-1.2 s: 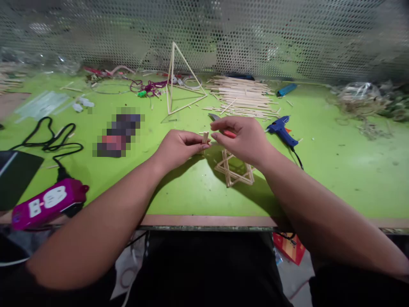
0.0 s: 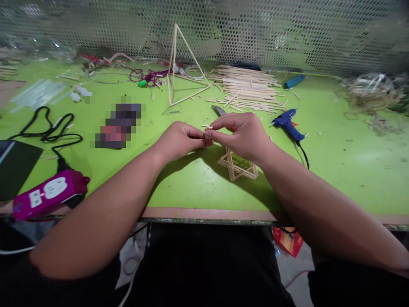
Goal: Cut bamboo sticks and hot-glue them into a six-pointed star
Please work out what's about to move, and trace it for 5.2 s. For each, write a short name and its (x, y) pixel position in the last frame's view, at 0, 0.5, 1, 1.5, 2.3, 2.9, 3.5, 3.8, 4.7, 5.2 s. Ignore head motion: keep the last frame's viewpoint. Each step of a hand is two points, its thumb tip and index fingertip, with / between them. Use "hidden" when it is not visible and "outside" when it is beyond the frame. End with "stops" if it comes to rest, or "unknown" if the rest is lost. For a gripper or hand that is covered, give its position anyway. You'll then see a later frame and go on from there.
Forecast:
red-handled pruning shears: (221, 113) (221, 113) (221, 113) (221, 113) (221, 113) (221, 113) (221, 113) (221, 113) (221, 113) (232, 123)
left hand: (216, 145)/(211, 140) (220, 142)/(213, 135) (219, 142)/(213, 134) (220, 145)/(213, 137) (218, 146)/(214, 139) (219, 146)/(214, 142) (220, 145)/(212, 132) (219, 145)/(215, 127) (219, 142)/(211, 136) (219, 141)/(211, 137)
right hand: (205, 133)/(208, 136) (204, 131)/(208, 137) (205, 132)/(209, 140) (205, 132)/(209, 141) (206, 132)/(211, 139) (205, 133)/(210, 140) (209, 135)/(208, 142) (208, 135)/(213, 145) (239, 118)/(244, 119) (236, 134)/(239, 129)

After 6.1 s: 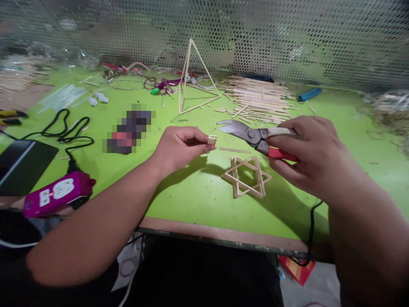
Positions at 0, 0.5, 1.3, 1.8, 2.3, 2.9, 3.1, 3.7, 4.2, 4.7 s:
small bundle of short bamboo sticks: (211, 143) (210, 141) (208, 147) (207, 154) (209, 154) (208, 152) (208, 153) (207, 152) (204, 149) (211, 146)
red-handled pruning shears: (262, 141) (249, 147) (246, 150) (248, 154) (251, 155) (251, 154) (250, 154) (250, 155) (265, 143) (263, 142)
left hand: (221, 148)/(211, 143) (216, 145)/(210, 143) (218, 151)/(210, 147) (215, 156)/(211, 150) (220, 156)/(212, 148) (216, 151)/(211, 146) (216, 151)/(210, 146) (216, 151)/(209, 145) (214, 149)/(206, 143) (222, 149)/(210, 143)
right hand: (271, 156)/(261, 147) (261, 159)/(255, 151) (260, 162)/(249, 158) (260, 167)/(255, 149) (254, 169)/(254, 164) (252, 166)/(255, 163) (252, 166)/(255, 163) (253, 166)/(256, 163) (263, 151)/(268, 158) (264, 154)/(269, 157)

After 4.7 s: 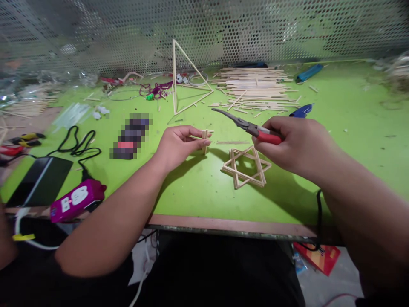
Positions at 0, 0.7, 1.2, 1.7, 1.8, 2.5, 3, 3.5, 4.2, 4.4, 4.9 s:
red-handled pruning shears: (254, 130) (255, 132) (251, 136) (249, 138) (249, 138) (249, 139) (246, 141) stops
right hand: (260, 142)/(265, 145) (264, 144)/(270, 144) (260, 147)/(260, 140) (260, 149)/(261, 139) (261, 148)/(261, 140) (260, 150)/(258, 141) (256, 151)/(257, 142) stops

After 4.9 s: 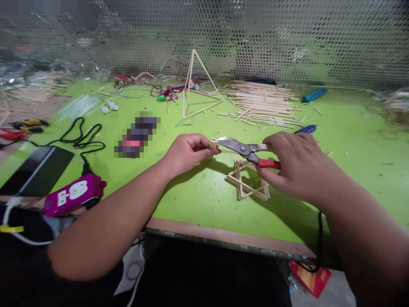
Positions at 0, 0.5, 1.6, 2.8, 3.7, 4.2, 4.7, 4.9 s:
red-handled pruning shears: (252, 153) (251, 153) (255, 156) (259, 154) (264, 148) (260, 151) stops
left hand: (221, 153)/(214, 151) (223, 153)/(214, 152) (224, 152)/(216, 150) (222, 151)/(217, 148) (225, 151)/(219, 146) (225, 152)/(222, 149) (227, 154)/(224, 151) (225, 154)/(224, 151)
right hand: (262, 165)/(263, 155) (260, 165)/(261, 155) (261, 168)/(272, 162) (265, 164)/(279, 165) (265, 160)/(274, 153) (263, 164)/(269, 154) (263, 166)/(271, 158) (263, 165)/(271, 157)

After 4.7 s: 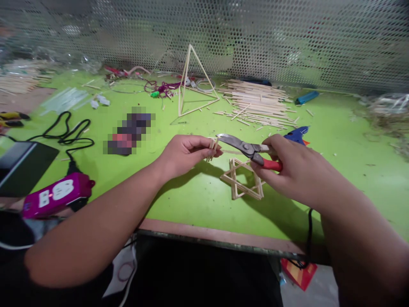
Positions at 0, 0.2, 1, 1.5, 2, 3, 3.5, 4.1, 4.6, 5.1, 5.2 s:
red-handled pruning shears: (256, 153) (257, 153) (255, 154) (257, 154) (260, 146) (259, 145) (258, 145) (255, 147) (249, 146) (246, 148) (246, 148)
left hand: (222, 153)/(220, 150) (221, 154)/(220, 150) (218, 151)/(213, 148) (219, 153)/(213, 149) (221, 151)/(214, 146) (218, 150)/(212, 148) (223, 156)/(211, 153) stops
right hand: (258, 166)/(265, 158) (258, 165)/(266, 157) (256, 165)/(266, 160) (260, 163)/(274, 164) (259, 157)/(274, 159) (262, 156)/(267, 141) (260, 156)/(267, 142) (259, 156)/(266, 144) (257, 157)/(262, 150) (249, 159)/(258, 149) (249, 159)/(257, 151)

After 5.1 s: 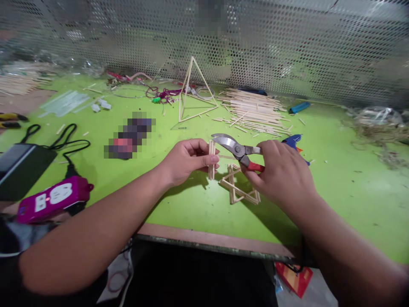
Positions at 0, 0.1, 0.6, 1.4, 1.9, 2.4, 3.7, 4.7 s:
small bundle of short bamboo sticks: (212, 159) (212, 160) (211, 158) (207, 152) (202, 148) (205, 157) (202, 150) (206, 156)
red-handled pruning shears: (244, 154) (244, 155) (241, 154) (255, 146) (233, 138) (212, 132) stops
left hand: (223, 160)/(210, 157) (224, 159)/(210, 157) (222, 157)/(209, 154) (218, 152)/(208, 150) (215, 148)/(210, 143) (219, 161)/(213, 154) (214, 148)/(210, 145) (219, 160)/(212, 154)
right hand: (246, 164)/(255, 156) (247, 165)/(254, 158) (246, 166)/(252, 162) (255, 158)/(268, 160) (240, 149)/(244, 148) (212, 142)/(217, 140) (217, 141)/(221, 143) (212, 141)/(215, 141)

